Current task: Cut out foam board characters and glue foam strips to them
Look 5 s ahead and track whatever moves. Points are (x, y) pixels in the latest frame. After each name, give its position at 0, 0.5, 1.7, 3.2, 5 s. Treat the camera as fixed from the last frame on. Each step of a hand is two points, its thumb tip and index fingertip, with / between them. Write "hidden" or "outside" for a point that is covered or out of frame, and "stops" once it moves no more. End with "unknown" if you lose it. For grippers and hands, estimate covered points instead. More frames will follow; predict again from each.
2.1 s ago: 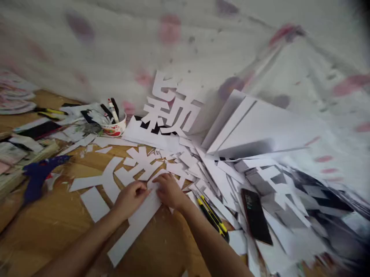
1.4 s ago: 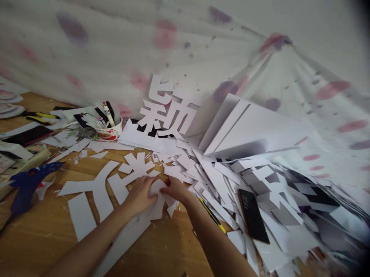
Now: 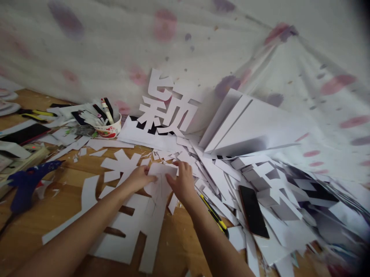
white foam board character cutout: (124, 212) (142, 218) (143, 217) (141, 217) (138, 218)
left hand: (156, 177)/(155, 174) (158, 177)/(151, 172) (160, 185)/(160, 172) (161, 187)/(159, 176) (159, 178)/(151, 172)
right hand: (169, 177)/(173, 167) (166, 183)/(170, 174) (165, 187)/(169, 174) (165, 188)/(169, 175) (168, 188)/(167, 178)

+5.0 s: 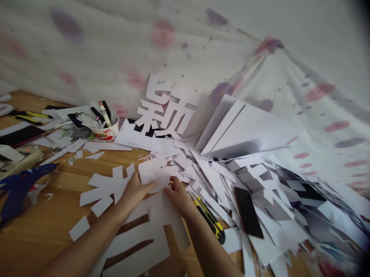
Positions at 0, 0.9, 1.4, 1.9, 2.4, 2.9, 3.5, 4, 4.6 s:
white foam board character cutout: (136, 220) (144, 217) (144, 217) (144, 217) (151, 212) (156, 214) stops
yellow and black utility knife: (209, 219) (209, 219) (206, 212) (195, 193) (156, 207) hidden hidden hidden hidden
left hand: (156, 180)/(148, 174) (126, 170)/(123, 174) (103, 172)/(99, 179) (114, 183)/(108, 183) (127, 192)/(128, 184) (134, 196)/(139, 188) stops
right hand: (165, 190)/(165, 181) (179, 170)/(175, 167) (198, 202)/(200, 199) (188, 172)/(194, 169) (152, 195)/(153, 187) (147, 200)/(141, 189) (148, 203)/(141, 188) (147, 202)/(141, 189) (147, 208)/(142, 189)

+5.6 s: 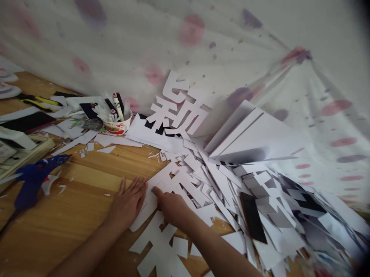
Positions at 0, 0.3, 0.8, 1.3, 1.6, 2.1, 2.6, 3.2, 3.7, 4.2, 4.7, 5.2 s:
yellow and black utility knife: hidden hidden hidden hidden hidden hidden hidden hidden hidden hidden (211, 207) (219, 216)
right hand: (160, 203)/(155, 186) (161, 200)/(153, 185) (160, 200)/(153, 184) (160, 203)/(152, 186) (160, 204)/(153, 186) (161, 208)/(154, 187) (160, 201)/(154, 184) (159, 201)/(153, 185) (160, 201)/(152, 184) (160, 205)/(153, 187) (197, 192)/(199, 189) (207, 199)/(208, 196)

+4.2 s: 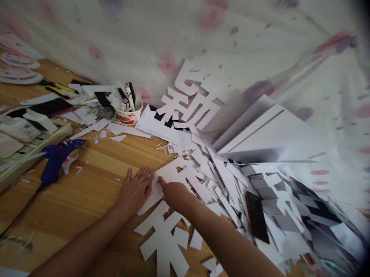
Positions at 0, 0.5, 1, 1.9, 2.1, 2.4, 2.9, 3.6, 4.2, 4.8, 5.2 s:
white foam board character cutout: (171, 206) (172, 206) (174, 208) (166, 186) (169, 185) (175, 182) (174, 184) (177, 185) (175, 190) stops
yellow and black utility knife: hidden (215, 201) (221, 210) (223, 209) stops
right hand: (166, 194)/(160, 176) (202, 186)/(204, 183) (212, 194)/(212, 191) (212, 181)/(215, 172) (193, 178)/(191, 173) (164, 177)/(169, 167) (164, 179)/(169, 172) (167, 179)/(169, 173) (172, 183)/(169, 176) (170, 183)/(167, 176) (169, 188)/(167, 177)

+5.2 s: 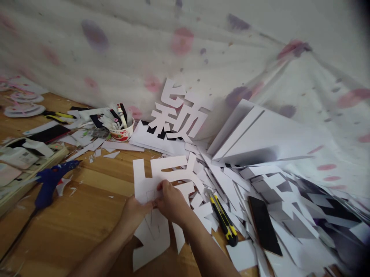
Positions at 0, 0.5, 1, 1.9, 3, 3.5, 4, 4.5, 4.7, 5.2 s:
white foam board character cutout: (165, 202) (164, 201) (163, 202) (163, 203) (160, 196) (165, 196) (167, 195) (169, 198) stops
left hand: (157, 200)/(155, 190) (156, 198)/(153, 189) (154, 195)/(152, 188) (156, 195)/(153, 186) (144, 184)/(143, 182) (136, 180)/(146, 183) (135, 179)/(143, 181) (144, 185)/(155, 188) (147, 194)/(147, 187) (140, 178)/(143, 179)
right hand: (161, 201)/(159, 190) (158, 197)/(158, 188) (156, 195)/(158, 189) (157, 195)/(159, 189) (163, 203)/(162, 200) (155, 209)/(159, 204) (157, 209)/(162, 204) (160, 208)/(162, 202) stops

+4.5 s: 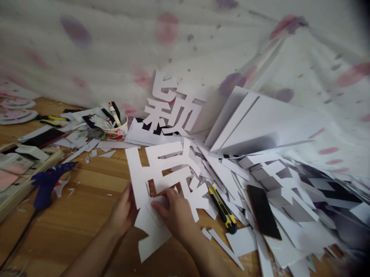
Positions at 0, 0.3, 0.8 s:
left hand: (138, 181)/(150, 183) (143, 190)/(143, 182) (134, 175)/(138, 176)

